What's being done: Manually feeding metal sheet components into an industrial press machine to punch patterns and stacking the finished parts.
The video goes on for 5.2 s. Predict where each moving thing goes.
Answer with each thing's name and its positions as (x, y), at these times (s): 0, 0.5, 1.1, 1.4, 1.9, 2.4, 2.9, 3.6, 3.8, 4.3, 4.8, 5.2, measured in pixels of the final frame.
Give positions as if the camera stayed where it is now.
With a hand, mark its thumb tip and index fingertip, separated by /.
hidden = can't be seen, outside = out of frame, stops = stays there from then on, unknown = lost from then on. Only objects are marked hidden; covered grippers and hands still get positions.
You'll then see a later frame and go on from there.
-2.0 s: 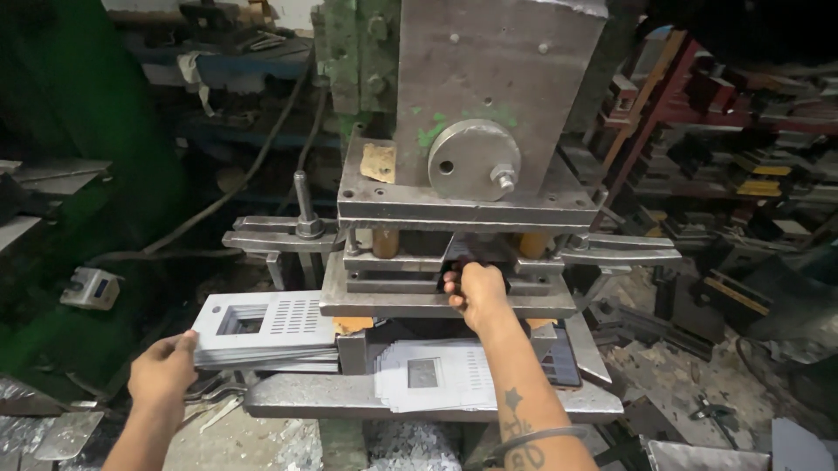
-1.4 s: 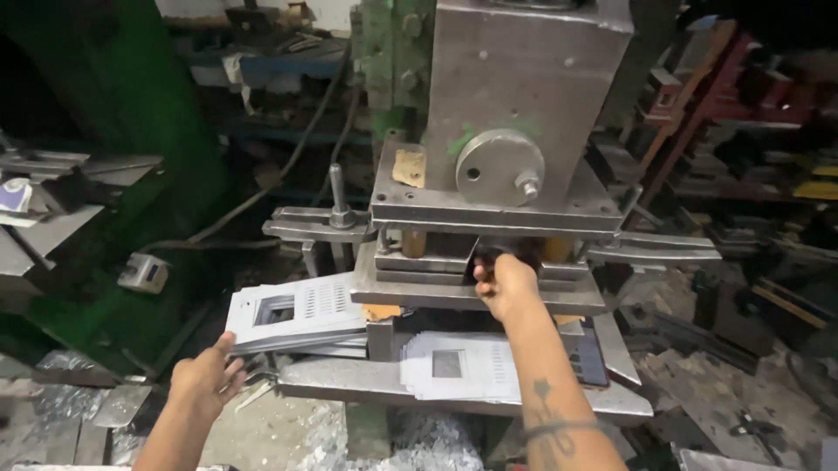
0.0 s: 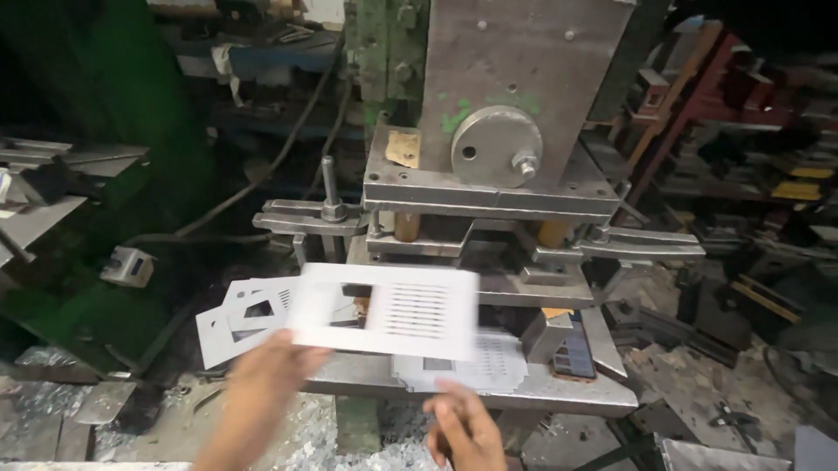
slotted metal sheet: (382, 310) (499, 242) (494, 247) (495, 247) (493, 251) (465, 357) (464, 360) (464, 360) (464, 360) (464, 360) (464, 360) hidden
slotted metal sheet: (242, 330) (242, 330) (242, 330) (271, 327) (258, 340) (305, 327) (492, 262) (499, 244) (499, 244) (503, 248) (501, 247) (469, 357)
slotted metal sheet: hidden hidden hidden hidden (293, 295) (293, 295) (293, 295) (293, 295) (297, 302) (259, 313) (249, 336) (293, 330)
left hand: (283, 332)/(307, 335) (385, 344)/(405, 345) (206, 399)/(247, 402) (185, 359)/(224, 364) (179, 391)/(191, 393) (210, 371)/(227, 370) (405, 299)/(419, 300) (208, 334)/(202, 342) (238, 321)/(222, 326) (175, 343)/(182, 344) (165, 386)/(177, 384) (193, 374)/(211, 366)
right hand: (444, 403)/(440, 386) (499, 259)/(489, 250) (479, 254)/(475, 258) (478, 255)/(475, 260) (485, 258)/(478, 256) (483, 391)/(474, 402) (485, 270)/(473, 276) (486, 264)/(478, 259) (487, 265)/(478, 260) (491, 264)/(482, 259) (496, 259)/(491, 262) (499, 386)/(480, 396)

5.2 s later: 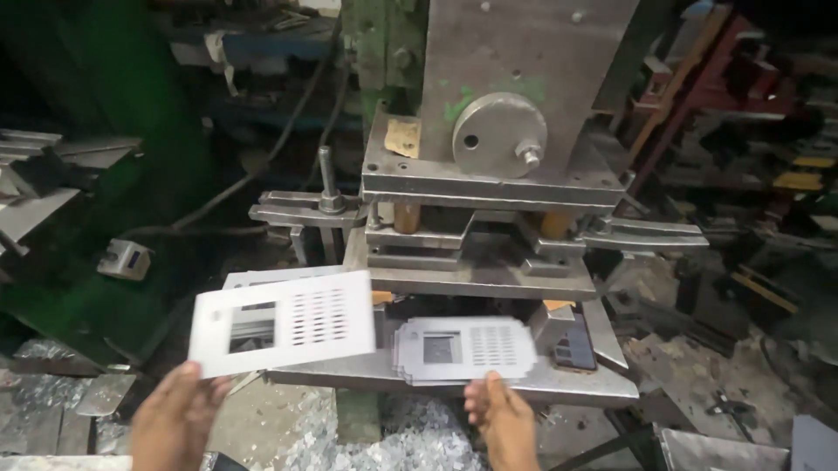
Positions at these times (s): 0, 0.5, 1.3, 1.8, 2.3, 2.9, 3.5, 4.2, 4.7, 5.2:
slotted metal sheet: (283, 323) (497, 258) (496, 237) (498, 235) (493, 243) (464, 336) (460, 351) stops
slotted metal sheet: (281, 276) (281, 276) (288, 297) (282, 300) (241, 315) (337, 326) (496, 237) (498, 236) (500, 241) (493, 242)
slotted metal sheet: hidden hidden hidden hidden hidden hidden (264, 310) (264, 310) (237, 326) (201, 352)
left hand: (187, 368)/(206, 360) (394, 280)/(414, 283) (229, 310)/(213, 324) (211, 319)/(212, 331) (156, 352)/(171, 353) (238, 349)/(256, 349) (388, 308)/(405, 307) (169, 355)/(202, 362) (144, 372)/(160, 369) (115, 402)/(124, 400)
right hand: (494, 376)/(476, 386) (484, 265)/(471, 266) (484, 252)/(476, 248) (487, 254)/(476, 250) (491, 259)/(483, 248) (498, 385)/(483, 397) (483, 242)/(471, 248) (489, 255)/(479, 252) (490, 252)/(479, 252) (494, 259)/(488, 253)

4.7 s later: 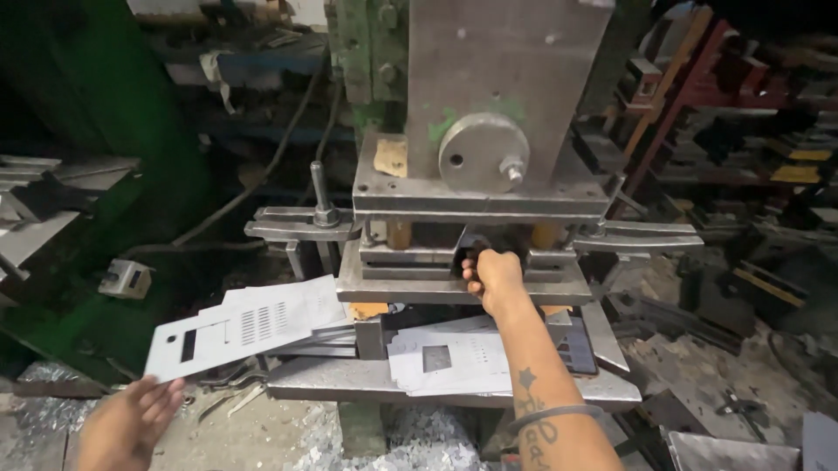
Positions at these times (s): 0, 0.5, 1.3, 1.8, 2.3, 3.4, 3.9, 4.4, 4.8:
slotted metal sheet: (490, 243) (483, 245) (453, 355) (453, 355) (453, 355) hidden hidden hidden hidden
slotted metal sheet: (229, 338) (194, 364) (464, 274) (485, 240) (490, 239) (453, 354) stops
slotted metal sheet: hidden hidden (264, 316) (264, 316) (275, 306) (251, 316) (477, 268) (489, 243) (487, 241)
left hand: (137, 386)/(153, 383) (108, 418)/(118, 416) (393, 283)/(406, 287) (284, 376)/(302, 374) (204, 342)/(213, 342) (167, 378)/(183, 372) (402, 286)/(415, 286) (294, 312)/(276, 299) (265, 336)/(273, 317)
right hand: (481, 255)/(470, 255) (485, 262)/(478, 256) (479, 308)/(462, 303) (487, 252)/(475, 249) (478, 259)/(467, 254) (488, 382)/(476, 390) (487, 283)/(472, 287) (478, 256)/(470, 250) (471, 251)/(470, 253)

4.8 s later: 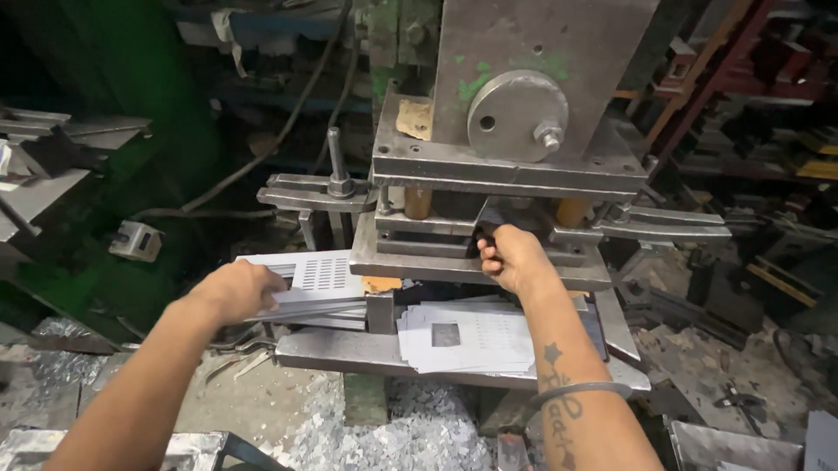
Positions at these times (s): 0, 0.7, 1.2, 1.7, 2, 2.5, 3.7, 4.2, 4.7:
slotted metal sheet: (508, 222) (509, 229) (490, 320) (470, 337) (470, 337) (470, 337) (470, 337) hidden hidden
slotted metal sheet: (296, 277) (276, 323) (275, 327) (480, 276) (516, 226) (513, 227) (514, 230) (468, 332) (467, 332)
slotted metal sheet: hidden (292, 274) (292, 274) (292, 274) (292, 274) (292, 274) (301, 277) (278, 326) (474, 298)
left hand: (273, 307)/(281, 288) (267, 368)/(263, 344) (262, 386)/(266, 352) (437, 312)/(444, 299) (375, 292)/(369, 283) (275, 298)/(289, 288) (276, 306)/(297, 270) (254, 380)/(270, 335) (382, 322)/(379, 277)
right hand: (488, 233)/(486, 235) (495, 235)/(489, 230) (513, 354)/(501, 354) (486, 299)/(475, 291) (513, 234)/(506, 236) (509, 242)/(496, 238) (505, 234)/(497, 233) (495, 366)/(479, 375) (506, 324)/(498, 312)

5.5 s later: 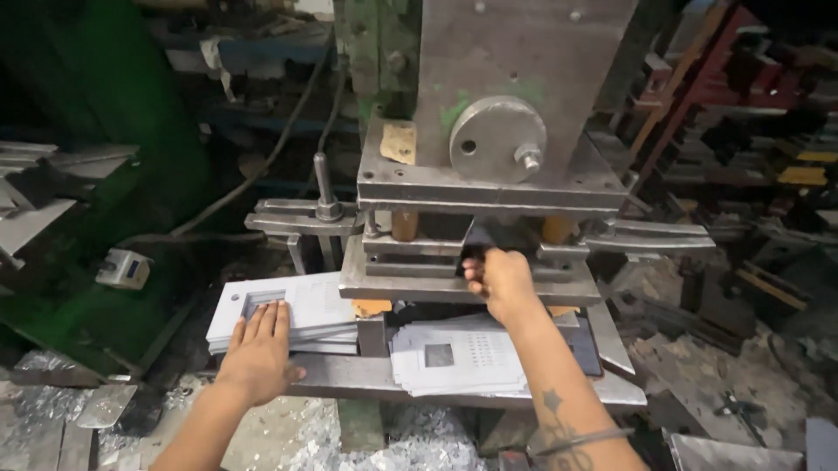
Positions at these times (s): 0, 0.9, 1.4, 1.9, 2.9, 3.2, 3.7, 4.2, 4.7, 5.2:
slotted metal sheet: (495, 243) (496, 244) (495, 250) (477, 340) (458, 353) (458, 353) (458, 353) (458, 353) (458, 353) hidden
slotted metal sheet: (284, 304) (284, 304) (285, 307) (246, 374) (497, 241) (496, 243) (497, 239) (499, 242) (493, 241) (469, 355)
left hand: (300, 374)/(278, 302) (259, 342)/(283, 303) (247, 334)/(274, 318) (226, 438)/(237, 389) (307, 379)/(279, 301) (305, 382)/(279, 304) (301, 376)/(281, 303) (269, 353)/(284, 304) (266, 331)/(273, 311) (257, 328)/(261, 313)
right hand: (487, 257)/(474, 258) (487, 261)/(476, 258) (491, 261)/(481, 253) (509, 379)/(500, 378) (492, 280)/(482, 280) (482, 256)/(471, 264) (483, 260)/(474, 253) (486, 260)/(478, 255) (490, 254)/(481, 247) (503, 391)/(494, 393)

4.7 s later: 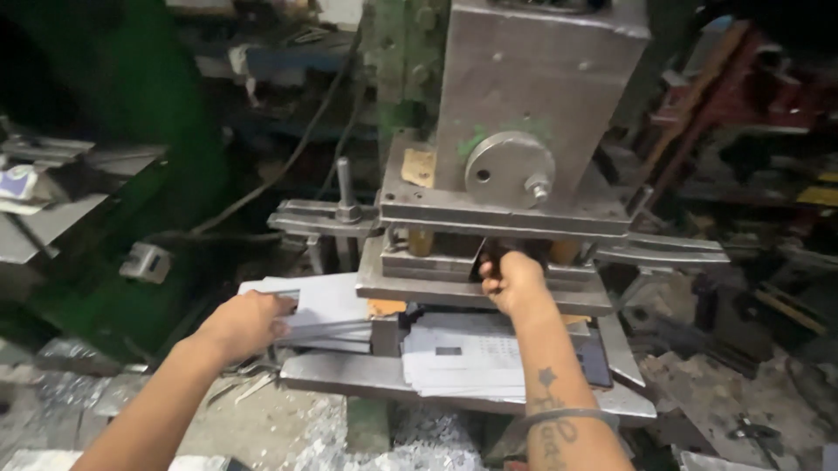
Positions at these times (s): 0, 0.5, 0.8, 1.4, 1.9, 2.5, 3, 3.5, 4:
slotted metal sheet: (505, 249) (478, 359) (468, 354) (468, 354) (468, 354) (468, 354) (468, 354) (468, 354) hidden
slotted metal sheet: (304, 301) (303, 298) (281, 355) (475, 357) (511, 254) (509, 247) (507, 251) (511, 249) (469, 353)
slotted metal sheet: hidden hidden (299, 301) (299, 301) (299, 301) (299, 301) (299, 301) (302, 305) (276, 329)
left hand: (283, 327)/(290, 309) (274, 324)/(278, 310) (249, 390)/(255, 379) (329, 347)/(301, 295) (320, 367)/(294, 300) (315, 361)/(293, 299) (302, 356)/(294, 300) (280, 338)/(294, 308) (268, 388)/(270, 348)
right hand: (501, 262)/(493, 254) (511, 397)/(502, 398) (474, 419)/(466, 427) (496, 389)/(487, 382) (499, 267)/(483, 271) (497, 269)/(488, 263) (499, 266)/(487, 262) (504, 265)/(499, 271) (499, 387)/(485, 395)

